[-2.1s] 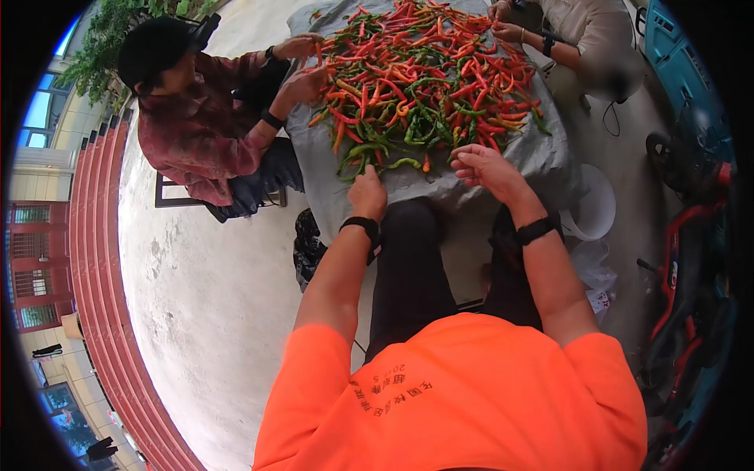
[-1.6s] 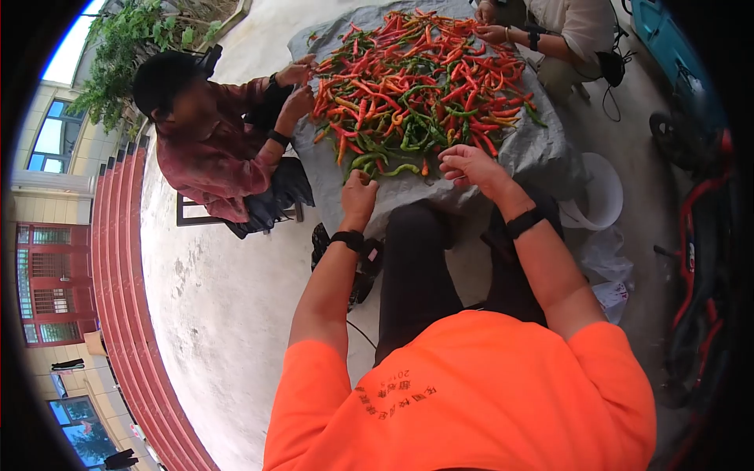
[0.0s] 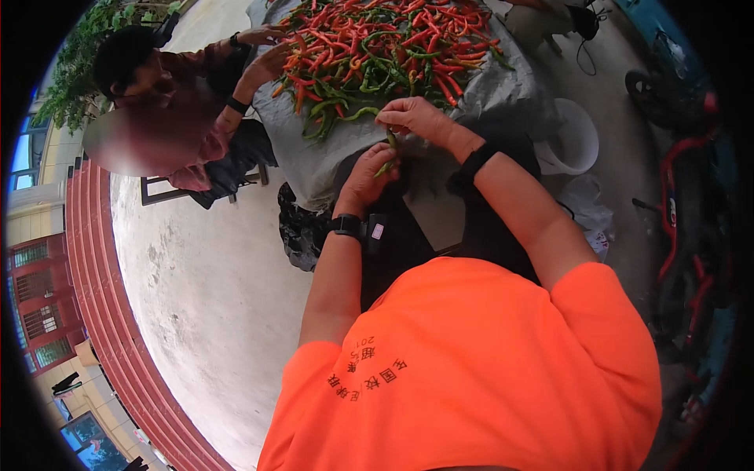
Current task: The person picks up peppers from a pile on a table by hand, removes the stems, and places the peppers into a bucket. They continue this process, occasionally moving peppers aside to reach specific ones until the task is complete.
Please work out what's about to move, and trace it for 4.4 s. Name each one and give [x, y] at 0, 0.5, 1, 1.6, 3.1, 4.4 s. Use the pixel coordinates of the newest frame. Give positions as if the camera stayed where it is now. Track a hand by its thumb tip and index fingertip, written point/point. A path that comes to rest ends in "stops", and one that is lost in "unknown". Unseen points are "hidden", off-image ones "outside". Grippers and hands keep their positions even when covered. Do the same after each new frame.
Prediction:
small green pepper: [392, 147] [413, 166] [429, 180] hidden [386, 163] hidden
left hand: [392, 150]/[396, 148] [375, 164]/[368, 154] [367, 154]/[362, 151] [355, 145]/[354, 139] [363, 156]/[361, 146] [370, 166]/[366, 164]
right hand: [381, 116]/[381, 123] [423, 54]/[415, 62] [433, 200]/[439, 202] [429, 202]/[428, 199] [403, 166]/[400, 166] [378, 130]/[391, 120]

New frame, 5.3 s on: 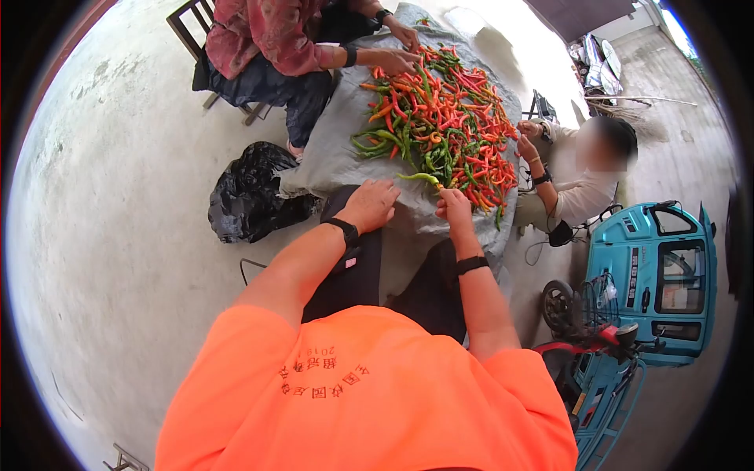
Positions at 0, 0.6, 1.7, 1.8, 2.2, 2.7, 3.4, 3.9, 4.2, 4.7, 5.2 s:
curved light green pepper: [422, 177] [429, 238] [390, 267] [389, 272] [385, 265] [390, 258] [407, 244] hidden hidden hidden hidden
short orange pepper: [439, 186] [435, 236] [412, 246] [415, 251] [429, 239] hidden hidden hidden hidden hidden hidden
left hand: [390, 210]/[396, 194] [435, 246]/[428, 244] [415, 250]/[417, 255] [417, 255]/[417, 261] [409, 243]/[408, 239] [411, 244]/[409, 245] [414, 253]/[409, 253] [414, 246]/[410, 243] [408, 201]/[401, 194] [387, 150]/[395, 128] [392, 135]/[393, 128]
right hand: [442, 191]/[440, 196] [451, 235]/[449, 241] [430, 248]/[423, 236] [432, 249]/[421, 244] [456, 223]/[448, 230] [427, 234]/[424, 227] [438, 227]/[427, 231] [476, 211]/[469, 205] [449, 222]/[441, 219] [454, 210]/[444, 207] [456, 208]/[448, 204]

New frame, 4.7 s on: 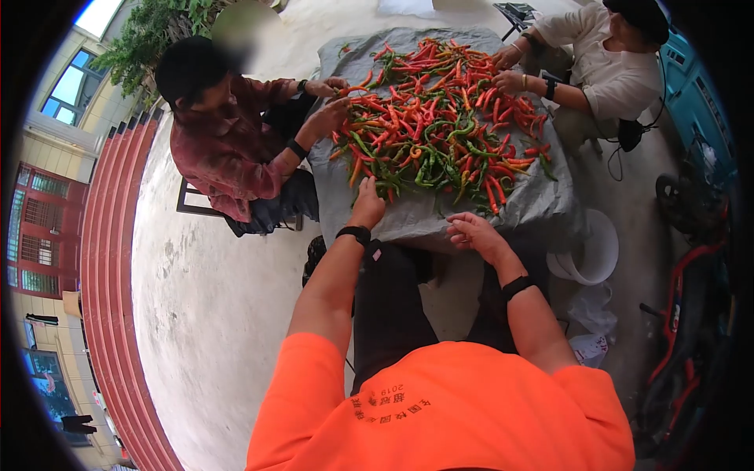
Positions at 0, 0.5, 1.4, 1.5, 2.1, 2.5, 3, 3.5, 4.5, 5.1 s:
red chili pepper: [491, 195] [491, 195] [491, 195] [491, 195] [491, 186] [492, 186] [495, 184] [434, 252] [404, 262] [423, 264]
red chili pepper: [500, 191] [500, 191] [500, 191] [500, 191] [496, 185] [497, 186] [499, 183] [436, 269] [416, 276] [415, 282]
left hand: [380, 198]/[372, 177] [366, 190]/[363, 183] [395, 267]/[389, 250] [396, 269]/[389, 253] [393, 262]/[386, 253] [388, 261]/[381, 253] [387, 262]/[380, 255] [410, 266]/[396, 252] [406, 262]/[414, 265] [406, 259]/[418, 267]
right hand: [457, 221]/[451, 220] [458, 217]/[452, 215] [483, 204]/[474, 203] [477, 207]/[470, 206] [490, 200]/[506, 192] [495, 201]/[505, 196] [491, 182]/[489, 185] [434, 272]/[435, 274] [438, 277]/[440, 276] [444, 269]/[447, 274]

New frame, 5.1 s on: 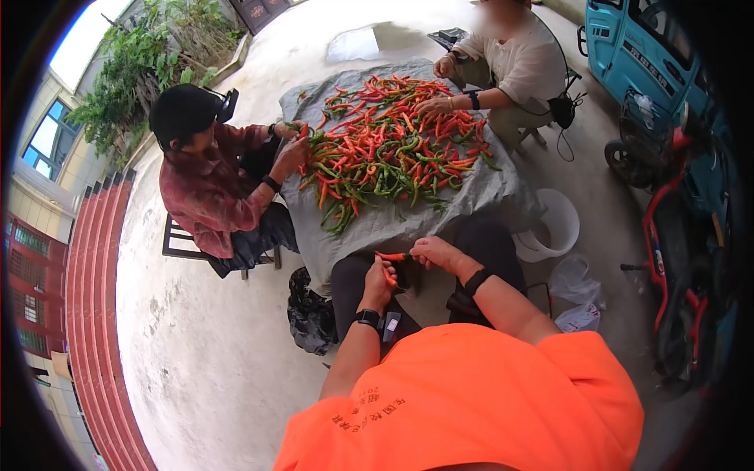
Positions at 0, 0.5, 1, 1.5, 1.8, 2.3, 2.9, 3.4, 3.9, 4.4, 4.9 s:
red chili pepper: [390, 279] [398, 268] [397, 269] [391, 239] hidden hidden hidden hidden hidden hidden hidden
bunch of mixed peppers: hidden hidden hidden hidden hidden hidden [340, 196] [349, 201] [316, 166] [337, 168] [371, 192]
left hand: [377, 256]/[389, 261] [386, 257]/[394, 255] [379, 256]/[385, 256] [386, 261]/[388, 258] [389, 261]/[392, 259] [355, 222]/[346, 211] [355, 200]/[341, 190] [358, 206]/[351, 199] [325, 163]/[316, 161] [328, 153]/[328, 156] [372, 171]/[375, 166]
right hand: [410, 252]/[414, 257] [426, 220]/[428, 218] [415, 279]/[418, 275] [408, 232]/[408, 246] [424, 182]/[419, 189] [415, 216]/[410, 219] [413, 204]/[407, 207] [413, 203]/[408, 207] [413, 203]/[408, 205] [413, 199]/[407, 200] [417, 178]/[412, 179]

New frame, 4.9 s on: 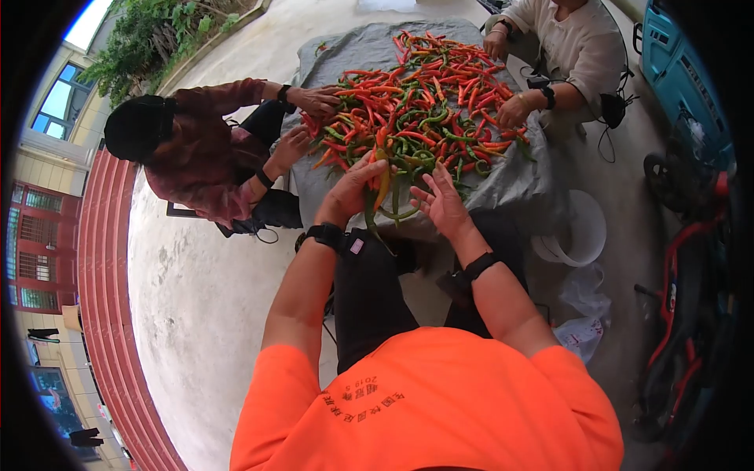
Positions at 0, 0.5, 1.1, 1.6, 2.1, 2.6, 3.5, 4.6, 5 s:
bunch of mixed peppers: [379, 183] [383, 215] [378, 211] [359, 176] [368, 175] stops
long green pepper: [401, 215] [403, 245] [450, 179] [444, 182] [446, 181] [395, 201] [394, 288] [393, 279] [396, 281]
left hand: [382, 160]/[388, 150] [383, 196]/[390, 192] [377, 189]/[376, 198] [350, 167]/[345, 187] [384, 189]/[381, 181] [374, 185]/[385, 181] [403, 267]/[408, 271] [390, 261]/[395, 264] [394, 264]/[397, 269]
right hand: [438, 171]/[433, 167] [432, 176]/[426, 172] [441, 174]/[437, 169] [437, 176]/[432, 172] [445, 174]/[437, 173] [412, 205]/[404, 222] [409, 242]/[409, 246] [393, 247]/[396, 242] [395, 260]/[399, 261]

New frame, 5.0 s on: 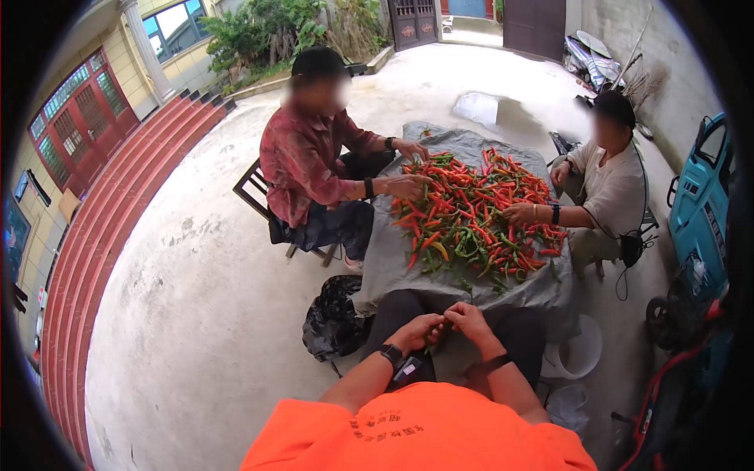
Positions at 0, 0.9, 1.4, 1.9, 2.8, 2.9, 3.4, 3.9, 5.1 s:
long green pepper: [438, 330] [438, 331] [469, 293] hidden hidden hidden hidden hidden hidden
left hand: [442, 317]/[442, 321] [442, 317]/[443, 321] [446, 316]/[451, 322] [440, 306]/[442, 310] [419, 309]/[415, 294] [418, 309]/[412, 294] [418, 294]/[412, 290] [415, 286]/[414, 284] [416, 282]/[416, 276]
right hand: [448, 311]/[448, 314] [448, 313]/[446, 315] [484, 275]/[482, 277] [458, 320]/[457, 317] [435, 334]/[434, 327] [445, 336]/[446, 329] [471, 355]/[473, 358] [462, 370]/[463, 375] [467, 360]/[466, 363]

